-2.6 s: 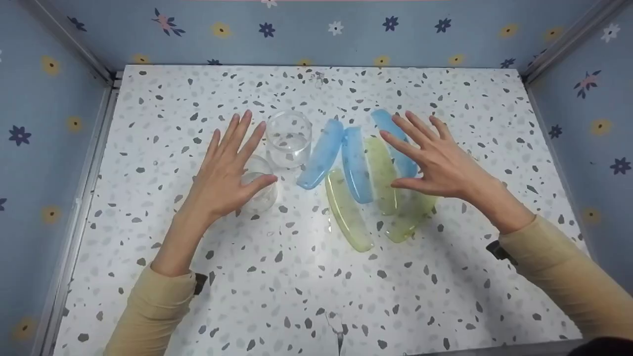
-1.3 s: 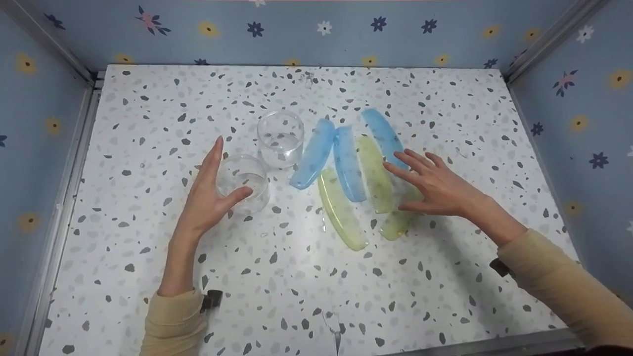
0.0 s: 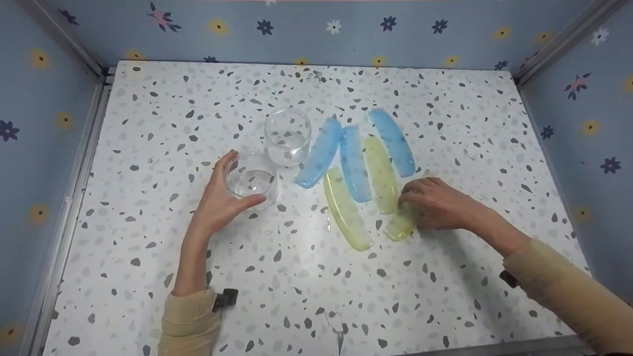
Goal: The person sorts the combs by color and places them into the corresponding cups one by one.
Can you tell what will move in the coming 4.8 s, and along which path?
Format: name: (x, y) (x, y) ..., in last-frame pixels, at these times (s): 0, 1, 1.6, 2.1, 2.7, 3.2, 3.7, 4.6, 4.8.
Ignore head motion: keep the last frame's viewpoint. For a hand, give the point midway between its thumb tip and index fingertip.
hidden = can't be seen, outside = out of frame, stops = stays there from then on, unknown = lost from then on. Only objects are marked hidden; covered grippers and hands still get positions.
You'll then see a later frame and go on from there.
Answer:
clear plastic cup: (251, 179) (271, 183) (284, 184) (286, 186) stops
yellow-green comb: (408, 215) (407, 214) (407, 217) (404, 213) (397, 181) (383, 157) (363, 141) (311, 129) (297, 135)
left hand: (243, 169) (264, 173) (279, 175) stops
right hand: (402, 208) (401, 211) (400, 211) (401, 208) (394, 175) (379, 155) (356, 139) (303, 134) (289, 137)

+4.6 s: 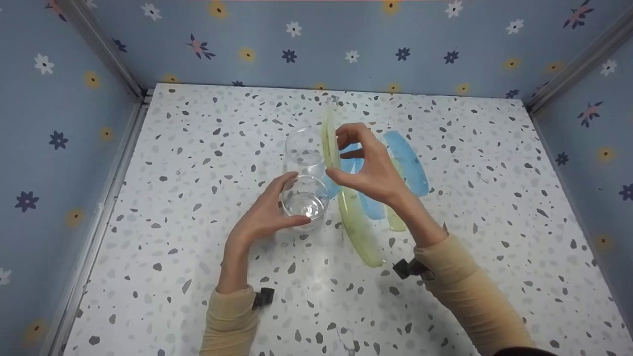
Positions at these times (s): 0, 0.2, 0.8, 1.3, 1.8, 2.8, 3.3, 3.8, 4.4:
yellow-green comb: (330, 144) (317, 149) (302, 163) (293, 175) (287, 193) (292, 197) stops
right hand: (323, 149) (310, 151) (297, 164) (291, 175) (291, 179) (327, 160) (350, 159) (373, 163) (385, 175)

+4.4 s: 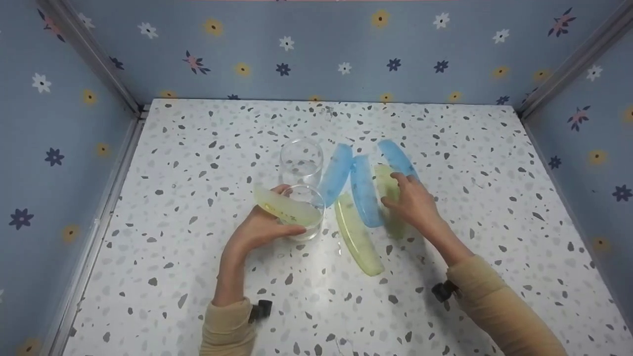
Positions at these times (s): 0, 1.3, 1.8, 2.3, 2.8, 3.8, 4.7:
yellow-green comb: (391, 200) (390, 200) (390, 200) (392, 199) (396, 183) (402, 149) (362, 143)
right hand: (380, 183) (384, 195) (384, 196) (388, 188) (392, 174) (395, 144) (354, 141)

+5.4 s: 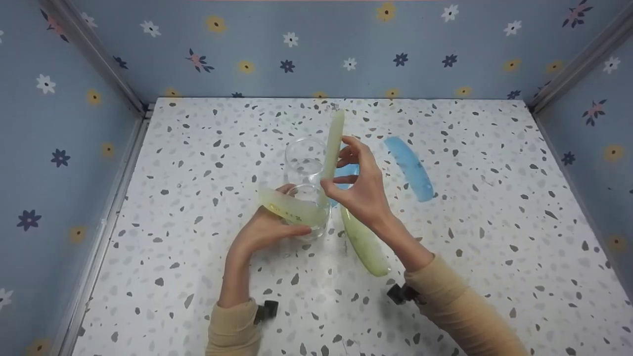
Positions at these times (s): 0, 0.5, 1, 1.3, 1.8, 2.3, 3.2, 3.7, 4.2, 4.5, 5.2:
yellow-green comb: (331, 158) (316, 172) (308, 180) (303, 185) (294, 199) stops
right hand: (325, 155) (310, 169) (303, 178) (300, 183) (308, 183) (317, 184) (338, 195) (342, 211) (348, 217) (349, 218) (349, 222)

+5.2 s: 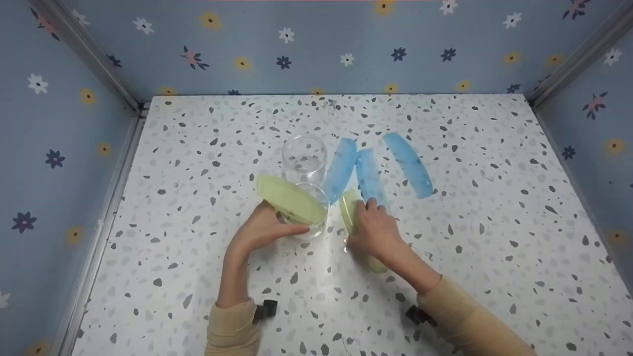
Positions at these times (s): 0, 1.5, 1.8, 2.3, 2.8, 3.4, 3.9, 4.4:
yellow-green comb: (359, 231) (360, 216) (362, 207) (361, 191) (363, 175) (362, 162) (352, 157) (334, 161)
right hand: (348, 220) (355, 201) (358, 192) (356, 178) (359, 165) (359, 154) (347, 150) (329, 152)

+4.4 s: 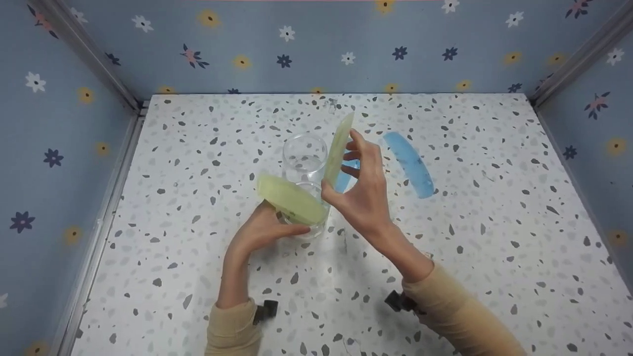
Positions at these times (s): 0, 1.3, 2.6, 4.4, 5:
clear plastic cup: (306, 210) (304, 211) (305, 210) hidden (262, 189)
yellow-green comb: (289, 207) (289, 207) (289, 207) hidden (242, 188)
yellow-green comb: (292, 198) (292, 198) (292, 198) hidden (244, 183)
yellow-green comb: (335, 161) (310, 178) (292, 194) hidden (245, 178)
right hand: (330, 152) (303, 168) (331, 158) unknown

